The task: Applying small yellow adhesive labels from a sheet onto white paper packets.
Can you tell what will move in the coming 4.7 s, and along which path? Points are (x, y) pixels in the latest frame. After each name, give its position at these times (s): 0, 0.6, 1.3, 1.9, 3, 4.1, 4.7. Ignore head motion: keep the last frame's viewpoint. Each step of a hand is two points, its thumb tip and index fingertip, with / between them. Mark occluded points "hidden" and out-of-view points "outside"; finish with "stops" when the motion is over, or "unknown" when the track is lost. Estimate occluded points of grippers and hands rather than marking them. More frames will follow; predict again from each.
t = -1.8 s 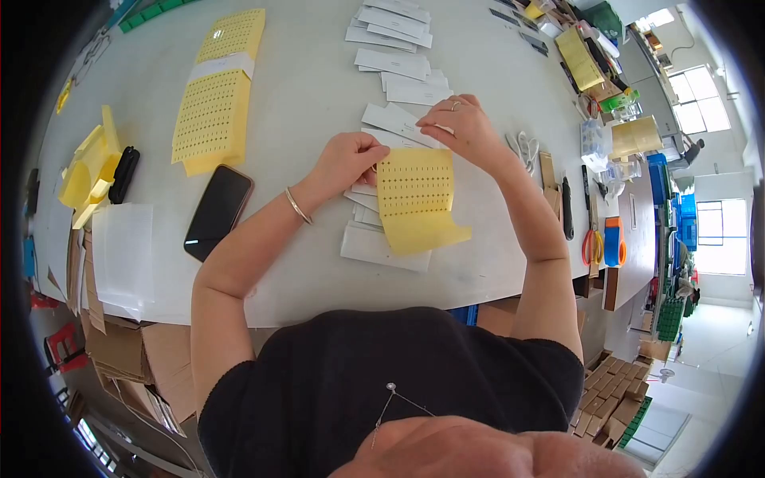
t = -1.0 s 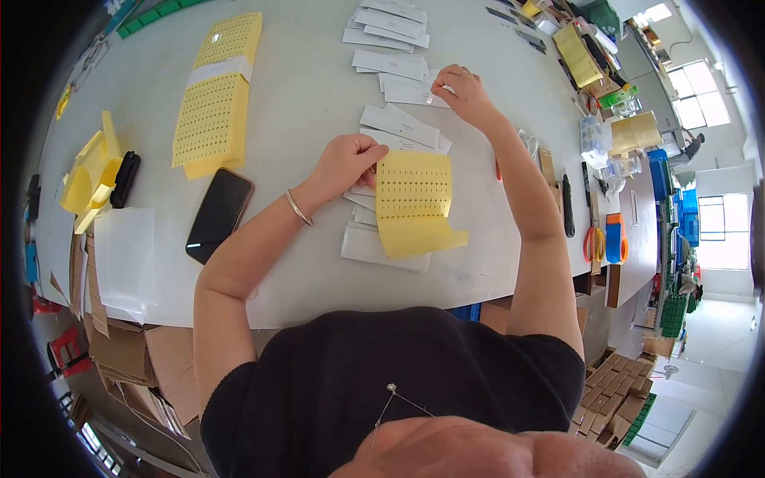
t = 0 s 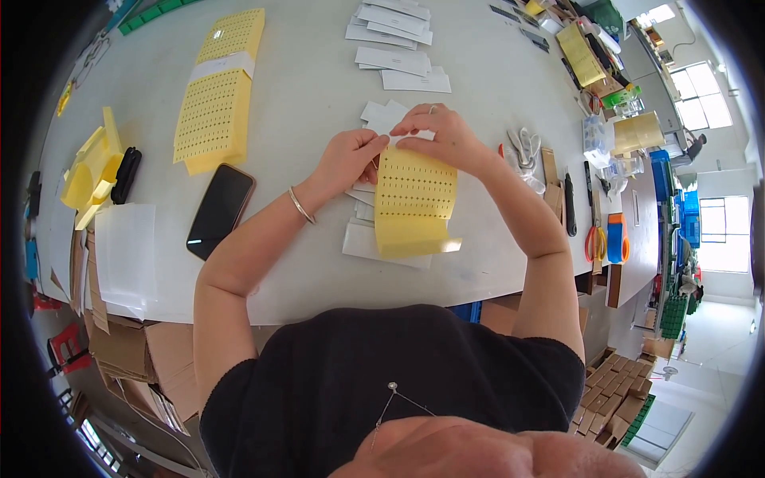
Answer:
yellow label sheet: (415, 200) (417, 193) (419, 196) (411, 165) (411, 167) (388, 206) (387, 216)
white paper packet: (391, 60) (391, 60) (392, 57) (386, 112) hidden hidden hidden
white paper packet: (416, 81) (416, 81) (416, 81) (416, 81) (416, 81) (415, 91) (425, 98)
left hand: (387, 140)/(381, 160) (380, 134)/(377, 153) (388, 142)/(381, 162) (372, 123)/(369, 138) (375, 137)/(379, 122) (383, 141)/(372, 144) (394, 150)/(382, 152)
right hand: (405, 143)/(400, 135) (413, 64)/(412, 63) (399, 69)/(396, 48) (450, 134)/(447, 112) (442, 142)/(447, 127) (438, 100)/(444, 75) (415, 153)/(414, 149)

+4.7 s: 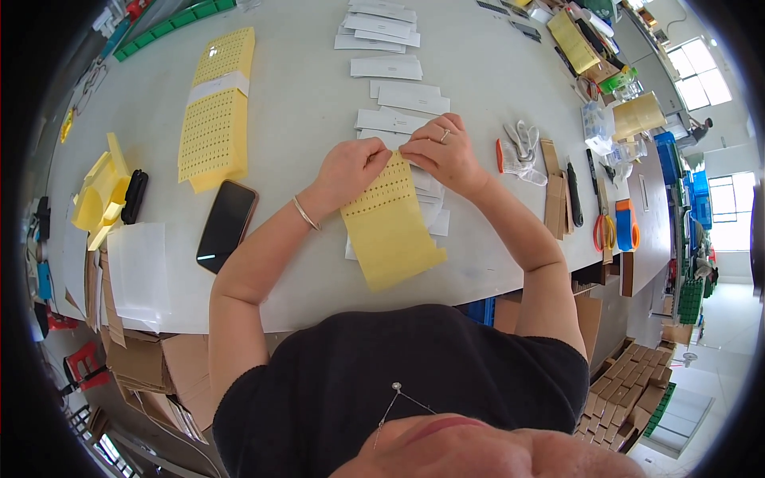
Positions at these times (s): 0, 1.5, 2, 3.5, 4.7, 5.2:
yellow label sheet: (387, 220) (393, 215) (397, 208) (403, 197) (401, 184) (406, 194)
white paper packet: (404, 87) (404, 87) (400, 91) (412, 125) hidden hidden
white paper packet: (385, 68) (385, 68) (385, 68) (382, 68) (377, 108) (377, 108)
left hand: (388, 154)/(377, 158) (392, 144)/(385, 149) (395, 141)/(385, 149) (386, 132)/(380, 140) (378, 129)/(376, 135) (388, 136)/(383, 143)
right hand: (409, 155)/(408, 152) (412, 147)/(412, 143) (410, 91)/(410, 85) (393, 66)/(394, 63) (398, 109)/(400, 106) (393, 75)/(392, 54)

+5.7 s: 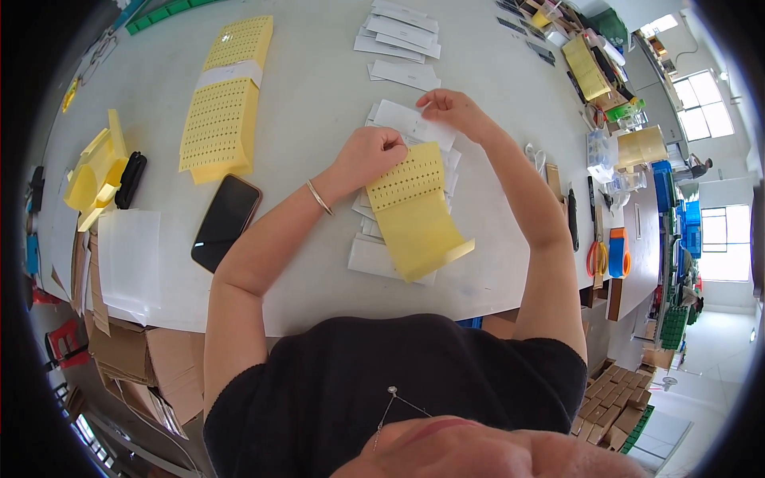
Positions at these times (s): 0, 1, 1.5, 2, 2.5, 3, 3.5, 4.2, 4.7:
yellow label sheet: (414, 212) (418, 203) (414, 207) (419, 199) (415, 200) (416, 211) (416, 184) (409, 207) (402, 201)
white paper packet: (405, 75) (401, 73) (397, 108) (398, 118) (398, 118) hidden hidden hidden hidden
white paper packet: hidden hidden (401, 72) (401, 72) (393, 70) (402, 108) (411, 122) (411, 122) hidden
white paper packet: hidden hidden hidden (388, 50) (388, 50) (388, 50) (388, 50) (389, 73) (396, 114)
left hand: (401, 151)/(397, 157) (403, 141)/(394, 149) (400, 149)/(395, 154) (394, 139)/(394, 146) (394, 143)/(392, 150) (407, 159)/(400, 162) (391, 145)/(389, 140) (393, 159)/(390, 156) (390, 149)/(384, 153)
right hand: (425, 112)/(419, 103) (410, 75)/(414, 66) (419, 117)/(416, 98) (412, 129)/(414, 127) (403, 70)/(402, 59) (418, 118)/(417, 98) (416, 33)/(419, 25) (383, 66)/(395, 41) (405, 102)/(407, 76)

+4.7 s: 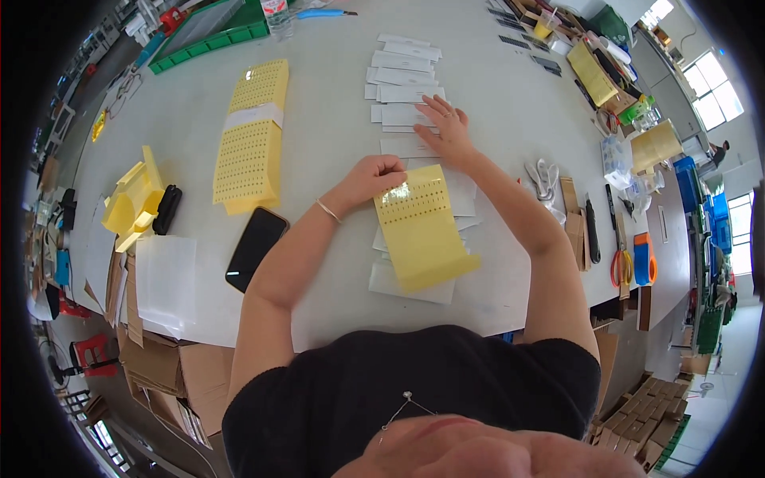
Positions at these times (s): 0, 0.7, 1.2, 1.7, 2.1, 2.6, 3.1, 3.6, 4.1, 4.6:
yellow label sheet: (420, 227) (423, 216) (422, 226) (422, 229) (423, 228) (426, 230) (429, 225) (430, 228) (434, 225) (436, 214)
white paper packet: (409, 146) (410, 149) (410, 149) (414, 146) (429, 168) hidden hidden hidden hidden hidden
white paper packet: (409, 116) (413, 117) (413, 117) (413, 117) (413, 117) (413, 117) (410, 117) (412, 141) hidden hidden
right hand: (417, 133)/(417, 108) (425, 173)/(422, 164) (427, 141)/(428, 141) (431, 156)/(423, 133) (441, 181)/(436, 172) (419, 175)/(421, 171) (422, 117)/(422, 114) (429, 151)/(425, 128) (418, 168)/(414, 162) (418, 121)/(421, 124)

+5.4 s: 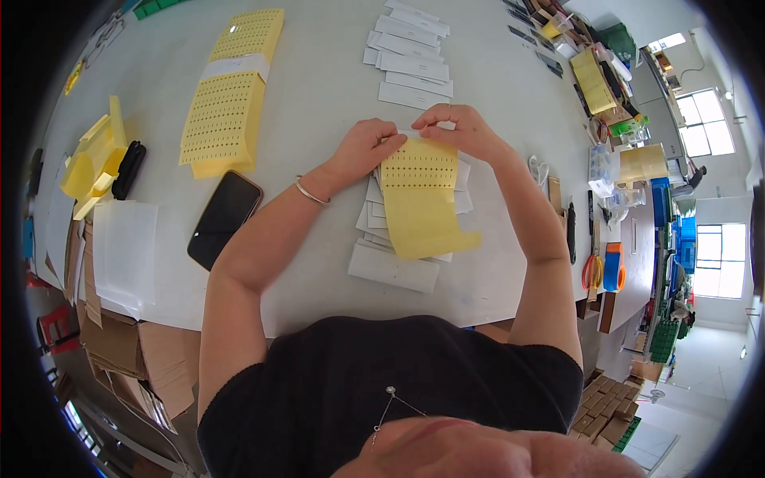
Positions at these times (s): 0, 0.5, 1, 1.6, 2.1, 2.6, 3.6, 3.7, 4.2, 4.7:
white paper packet: (420, 84) (420, 84) (420, 84) (412, 81) (401, 117) stops
right hand: (424, 133)/(418, 129) (421, 114)/(423, 111) (423, 107)/(425, 91) (426, 111)/(424, 92) (419, 134)/(410, 124) (410, 138)/(412, 134) (408, 138)/(408, 132) (407, 138)/(409, 132) (430, 71)/(430, 71) (423, 85)/(422, 61)

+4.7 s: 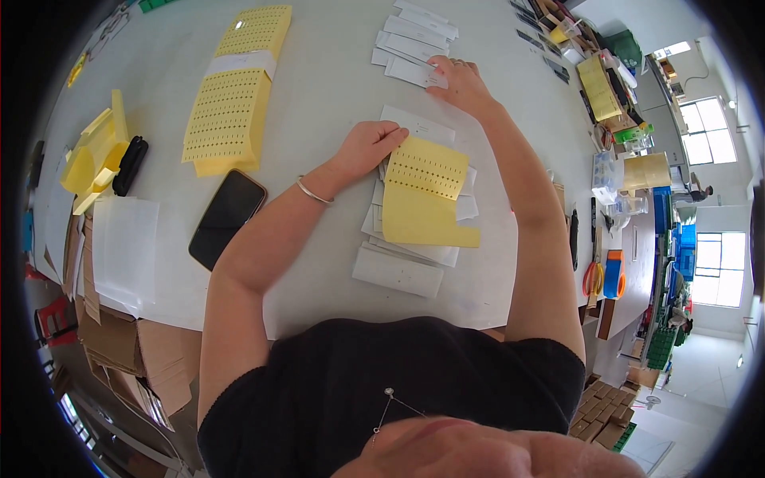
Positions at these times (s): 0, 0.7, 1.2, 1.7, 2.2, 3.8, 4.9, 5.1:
yellow label sheet: (424, 192) (420, 195) (427, 191) (427, 187) (418, 166) (423, 154) (363, 172) (356, 149)
white paper packet: (417, 75) (411, 120) (411, 120) (411, 120) hidden hidden hidden hidden
pile of white paper packets: (416, 35) (416, 35) (416, 35) (416, 35) (416, 35) (416, 35) (401, 43) (407, 41)
left hand: (404, 132)/(394, 146) (396, 120)/(401, 140) (400, 126)/(397, 144) (403, 127)/(390, 145) (386, 115)/(381, 124) (390, 123)/(393, 107) (384, 124)/(387, 119) (384, 133)/(395, 116)
right hand: (430, 87)/(430, 63) (406, 134)/(411, 130) (430, 74)/(432, 75) (426, 88)/(433, 67) (454, 116)/(448, 108) (446, 132)/(451, 116) (408, 48)/(421, 35) (400, 44)/(418, 31)

